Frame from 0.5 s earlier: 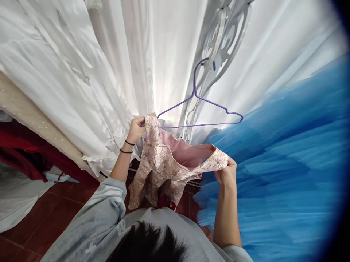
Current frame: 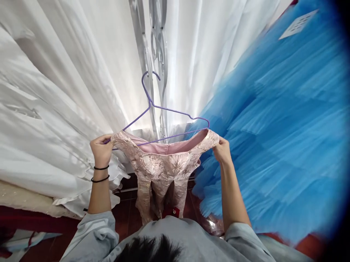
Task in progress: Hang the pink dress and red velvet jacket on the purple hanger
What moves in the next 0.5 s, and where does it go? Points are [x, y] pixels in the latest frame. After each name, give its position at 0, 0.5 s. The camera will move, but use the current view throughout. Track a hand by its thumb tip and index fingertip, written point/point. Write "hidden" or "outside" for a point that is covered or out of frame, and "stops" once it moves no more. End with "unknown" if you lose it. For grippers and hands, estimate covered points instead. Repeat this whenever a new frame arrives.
right hand: [207, 139]/[206, 136] [187, 119]/[192, 121]

